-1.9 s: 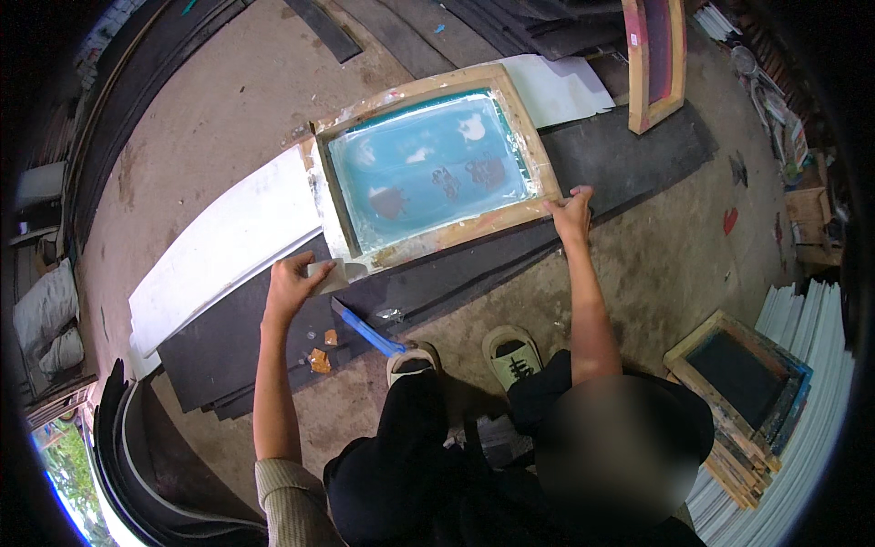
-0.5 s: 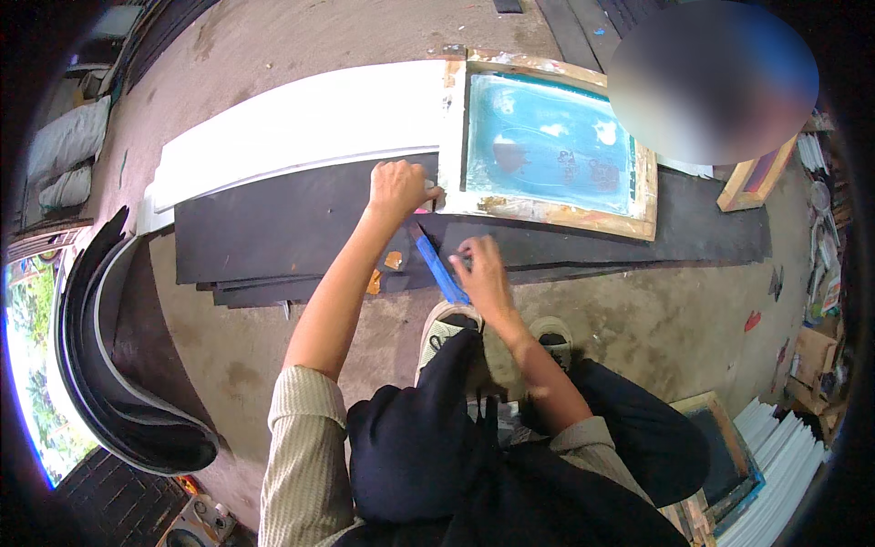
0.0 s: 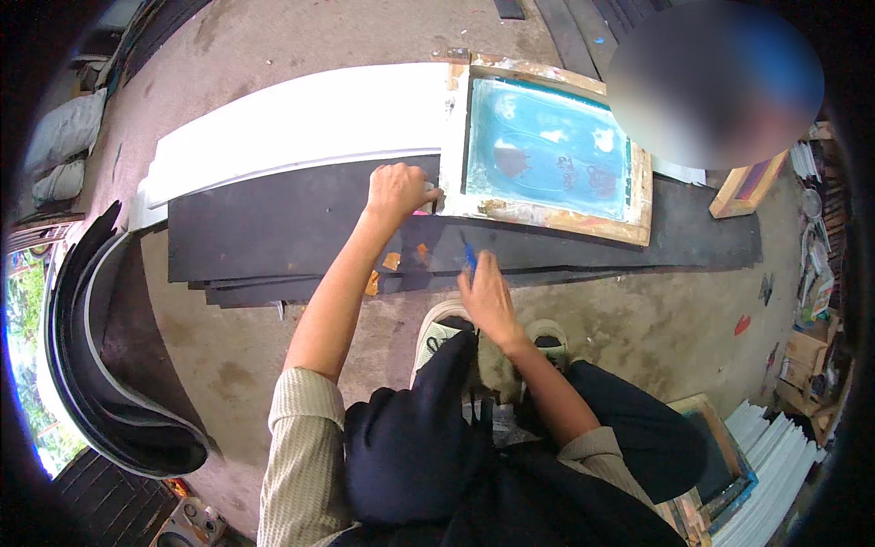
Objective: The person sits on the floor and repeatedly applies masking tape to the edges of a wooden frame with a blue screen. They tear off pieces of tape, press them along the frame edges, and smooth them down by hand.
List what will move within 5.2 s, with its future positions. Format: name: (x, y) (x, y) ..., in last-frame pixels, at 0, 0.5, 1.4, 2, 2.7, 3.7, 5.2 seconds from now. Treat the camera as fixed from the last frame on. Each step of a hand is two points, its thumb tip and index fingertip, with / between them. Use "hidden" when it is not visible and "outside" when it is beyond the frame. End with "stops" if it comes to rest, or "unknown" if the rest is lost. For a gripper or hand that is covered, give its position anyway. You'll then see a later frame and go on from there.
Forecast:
roll of tape: (425, 200) (426, 200) (412, 203) (370, 204) (366, 219) stops
blue utility knife: (469, 256) (464, 228) (446, 251) stops
left hand: (439, 193)/(416, 187) (439, 195)/(419, 182) (425, 192)/(408, 181) (383, 235)/(375, 221) (452, 200)/(454, 184) (458, 173)/(451, 146) (460, 139)/(446, 153)
right hand: (463, 268)/(474, 260) (457, 221)/(462, 233) (445, 264)/(457, 263) (492, 248)/(492, 233) (622, 230)/(625, 223) (699, 224)/(704, 216) (665, 200)/(665, 200)

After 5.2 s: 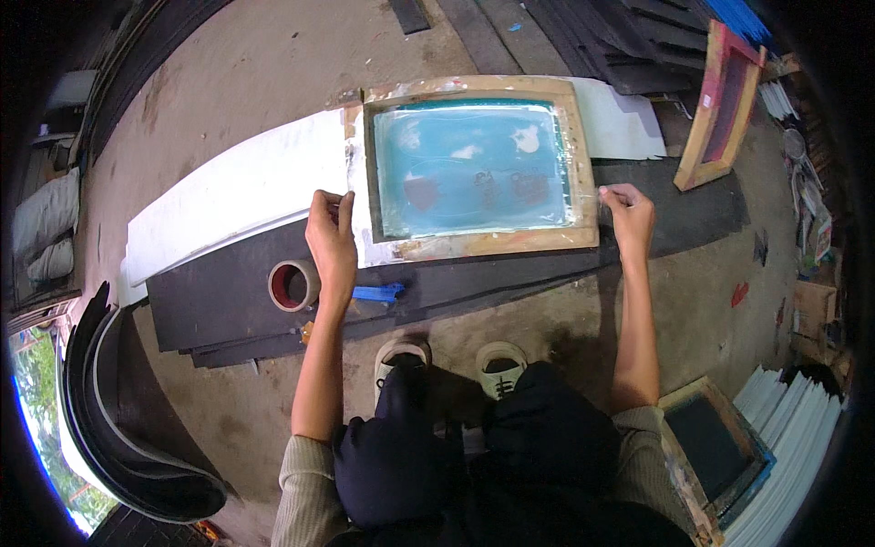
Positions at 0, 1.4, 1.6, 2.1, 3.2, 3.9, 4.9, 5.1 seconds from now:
left hand: (348, 194)/(340, 211) (370, 229)/(367, 228) (371, 232)/(368, 228) (369, 235)/(367, 226) (406, 262)/(415, 216) (409, 256)/(411, 216) (394, 286)/(376, 243) (425, 283)/(405, 235)
right hand: (604, 191)/(605, 190) (574, 215)/(571, 216) (572, 216)/(570, 217) (576, 233)/(570, 219) (502, 262)/(502, 236) (546, 250)/(545, 216) (480, 274)/(479, 240) (442, 270)/(441, 235)

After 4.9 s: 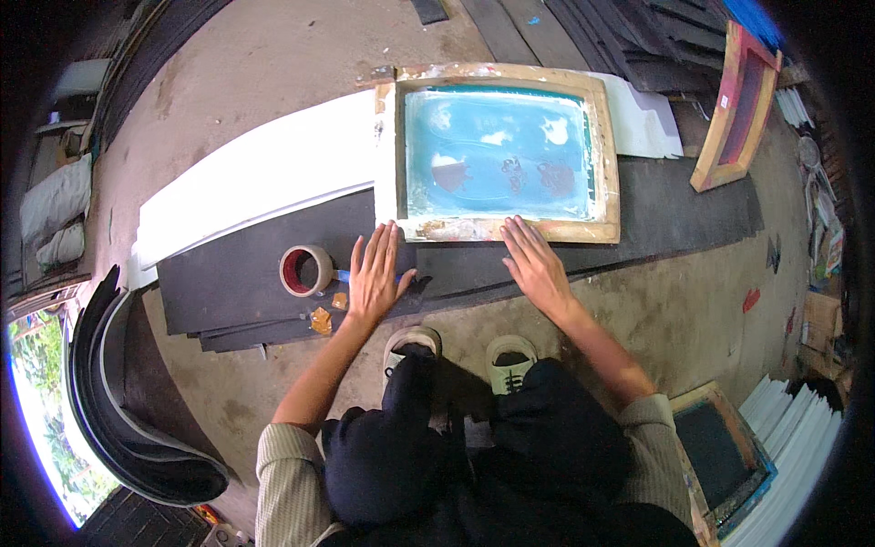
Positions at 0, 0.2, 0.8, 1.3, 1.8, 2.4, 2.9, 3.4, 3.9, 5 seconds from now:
wooden frame with blue screen: (498, 153) (498, 153) (509, 152) (506, 159) (507, 159) (493, 155) (487, 156) (498, 157) (504, 159) (546, 25)
left hand: (416, 271)/(400, 226) (448, 268)/(430, 219) (489, 225)/(488, 211) (559, 265)/(575, 224) (429, 268)/(418, 218) (395, 218)/(370, 205) (394, 216)/(374, 204) (386, 214)/(369, 205) (386, 204)/(364, 195) (377, 137)/(301, 138)
right hand: (504, 262)/(505, 227) (465, 256)/(466, 220) (593, 240)/(597, 211) (571, 266)/(580, 227) (533, 258)/(572, 229) (560, 231)/(565, 231) (405, 226)/(411, 225) (490, 249)/(505, 217) (563, 253)/(574, 226) (625, 120)/(688, 108)

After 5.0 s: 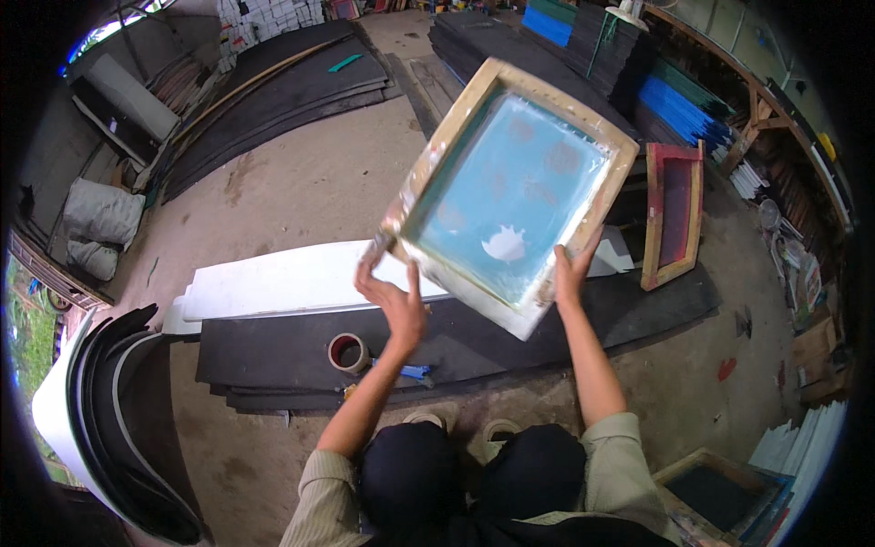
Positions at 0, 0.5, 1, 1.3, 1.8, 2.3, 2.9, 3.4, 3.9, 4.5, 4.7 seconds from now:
wooden frame with blue screen: (509, 197) (483, 283) stops
roll of tape: (349, 354) (349, 354) (349, 354) (349, 354) (349, 354) (355, 356) (399, 341) (423, 331) (458, 320) (475, 339) (469, 337)
left hand: (417, 261)/(374, 254) (428, 300)/(415, 272) (433, 297)/(425, 273) (428, 317)/(428, 293) (345, 373)/(342, 358) (342, 366)/(346, 361) (375, 336)/(384, 341) (405, 327)/(406, 335) (454, 318)/(442, 313) (476, 335)/(462, 322) (470, 340)/(456, 322)
right hand: (559, 248)/(600, 227) (537, 296)/(553, 267) (534, 288)/(548, 262) (531, 317)/(545, 288) (401, 339)/(400, 329) (389, 333)/(380, 321) (414, 331)/(415, 323) (443, 311)/(445, 306) (490, 310)/(495, 303) (510, 328)/(533, 312) (519, 331)/(541, 320)

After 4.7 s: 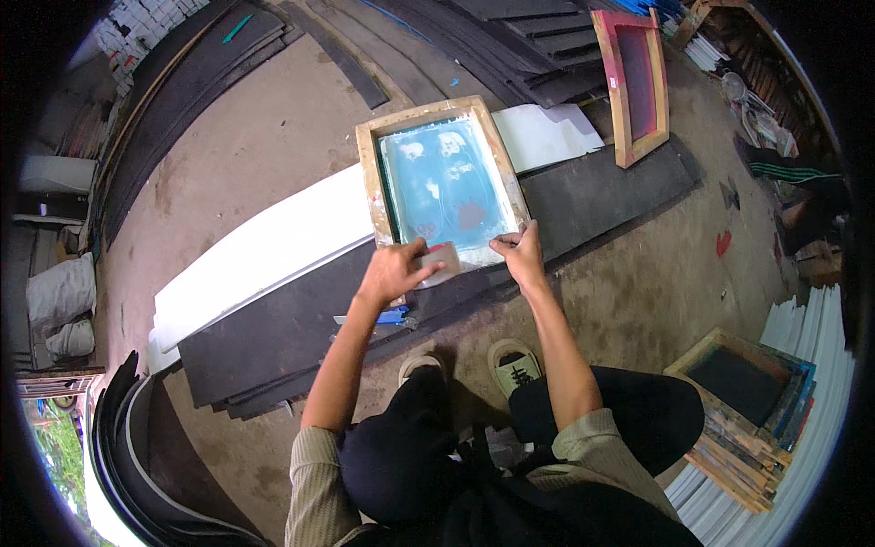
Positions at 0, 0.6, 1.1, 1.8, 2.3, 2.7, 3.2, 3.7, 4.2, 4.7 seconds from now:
roll of tape: (437, 264) (345, 285) (348, 285) (370, 284) (361, 285) (352, 286) (360, 288) stops
blue utility knife: (384, 317) (384, 317) (384, 317) (384, 317) (384, 317) (364, 318) (425, 299) (407, 289) (412, 300) (390, 339)
left hand: (439, 267)/(419, 250) (348, 270)/(329, 280) (358, 270)/(340, 276) (380, 280)/(361, 280) (370, 282)/(350, 272) (350, 289)/(336, 273) (390, 268)/(383, 256) (399, 271)/(390, 264) (399, 269)/(390, 262) (368, 279)/(355, 279)
right hand: (494, 241)/(517, 223) (525, 247)/(545, 239) (524, 244)/(554, 228) (496, 259)/(500, 239) (421, 325)/(405, 305) (395, 328)/(379, 311) (424, 313)/(434, 307) (410, 299)/(422, 303) (413, 316)/(425, 318) (404, 356)/(415, 347)

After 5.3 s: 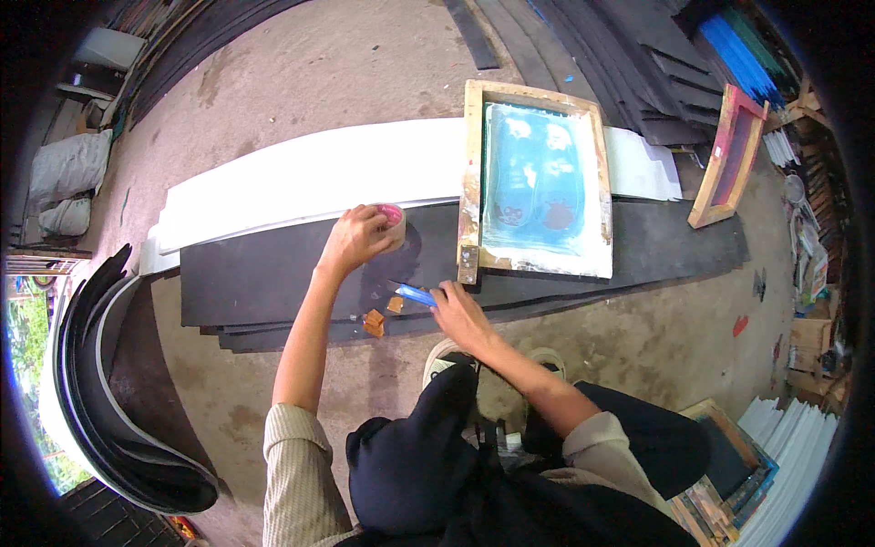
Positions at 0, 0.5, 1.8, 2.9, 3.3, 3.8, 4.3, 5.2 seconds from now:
blue utility knife: (417, 295) (441, 298) stops
left hand: (393, 239)/(383, 228) (458, 237)/(457, 220) (512, 198)/(509, 186) (483, 226)/(475, 215) (475, 242)/(466, 239) (473, 241)/(465, 237) (478, 240)/(467, 235) (472, 243)/(475, 238)
right hand: (434, 311)/(437, 295) (599, 240)/(596, 234) (627, 229)/(629, 220) (606, 245)/(607, 241) (597, 254)/(598, 253) (591, 254)/(595, 252) (594, 251)/(598, 248) (591, 251)/(591, 251)

